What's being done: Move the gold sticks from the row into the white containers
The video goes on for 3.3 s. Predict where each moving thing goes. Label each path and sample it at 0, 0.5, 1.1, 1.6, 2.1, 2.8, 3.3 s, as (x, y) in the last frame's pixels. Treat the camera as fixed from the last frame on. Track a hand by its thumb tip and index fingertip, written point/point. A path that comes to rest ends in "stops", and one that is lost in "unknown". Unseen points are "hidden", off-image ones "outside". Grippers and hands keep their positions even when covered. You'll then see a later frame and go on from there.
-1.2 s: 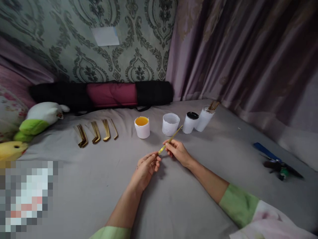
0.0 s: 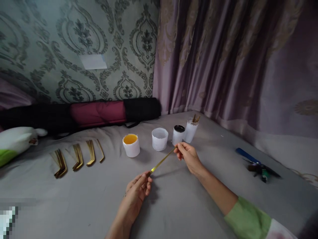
gold stick with bent tip: (163, 160) (184, 144) (206, 124) (212, 113) (206, 108) (197, 113) (194, 117)
right hand: (179, 143)/(176, 147) (203, 127)/(199, 130) (229, 108)/(225, 111) (235, 98)/(230, 101) (225, 90)/(219, 92) (202, 101)/(198, 102) (195, 107)/(193, 108)

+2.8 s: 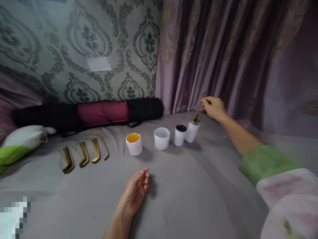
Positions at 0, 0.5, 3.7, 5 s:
right hand: (203, 101)/(200, 102) (197, 107)/(194, 108) (196, 105)/(191, 106) (152, 154)/(151, 158)

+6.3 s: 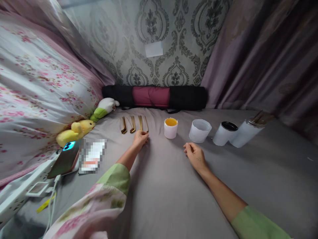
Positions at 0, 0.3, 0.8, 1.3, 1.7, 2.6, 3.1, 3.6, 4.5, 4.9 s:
gold stick with bent tip: (147, 124) (147, 124) (147, 124) (147, 124) (147, 124) (147, 124) (147, 123) (147, 124) (151, 127) (153, 129)
left hand: (149, 135)/(149, 135) (147, 133)/(148, 133) (147, 130)/(148, 130) (147, 132)/(148, 132) (147, 131)/(148, 132) (148, 130)/(148, 130) (147, 129)/(148, 129) (148, 127)/(149, 128) (156, 134)/(157, 132) (159, 136)/(161, 135)

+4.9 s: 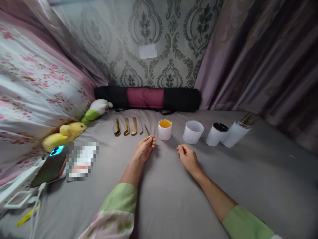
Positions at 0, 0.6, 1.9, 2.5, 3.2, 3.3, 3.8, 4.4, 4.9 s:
gold stick with bent tip: (148, 131) (151, 136) (159, 130) (165, 130) (176, 133) (179, 135) (184, 143) (183, 145) (184, 145)
left hand: (153, 138)/(155, 137) (161, 146)/(160, 141) (165, 150)/(167, 146) (166, 153)/(170, 149) (168, 156)/(173, 152) stops

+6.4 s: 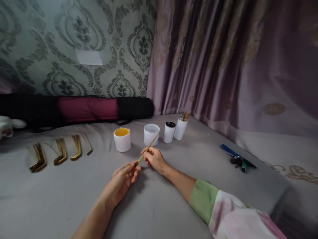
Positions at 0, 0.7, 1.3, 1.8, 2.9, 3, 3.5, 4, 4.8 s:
gold stick with bent tip: (148, 148) (147, 152) (148, 151) (149, 152) (181, 134) (185, 130) (200, 114) (199, 109) (196, 109)
right hand: (144, 153)/(142, 154) (159, 135)/(154, 139) (163, 131)/(160, 135) (165, 132)/(162, 136) (198, 119)/(195, 123) (203, 115)/(200, 118) (218, 102)/(214, 103) (218, 93)/(213, 97) (211, 93)/(207, 97)

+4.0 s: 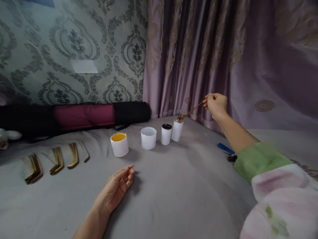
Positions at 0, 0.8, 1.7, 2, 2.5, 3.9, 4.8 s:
gold stick with bent tip: (193, 110) (190, 110) (184, 117) (182, 119) (181, 119) hidden hidden
right hand: (209, 94)/(205, 97) (203, 94)/(199, 98) (188, 108)/(185, 111) (186, 111)/(184, 113) (185, 114)/(184, 116) (189, 113)/(188, 115) (167, 129)/(166, 132)

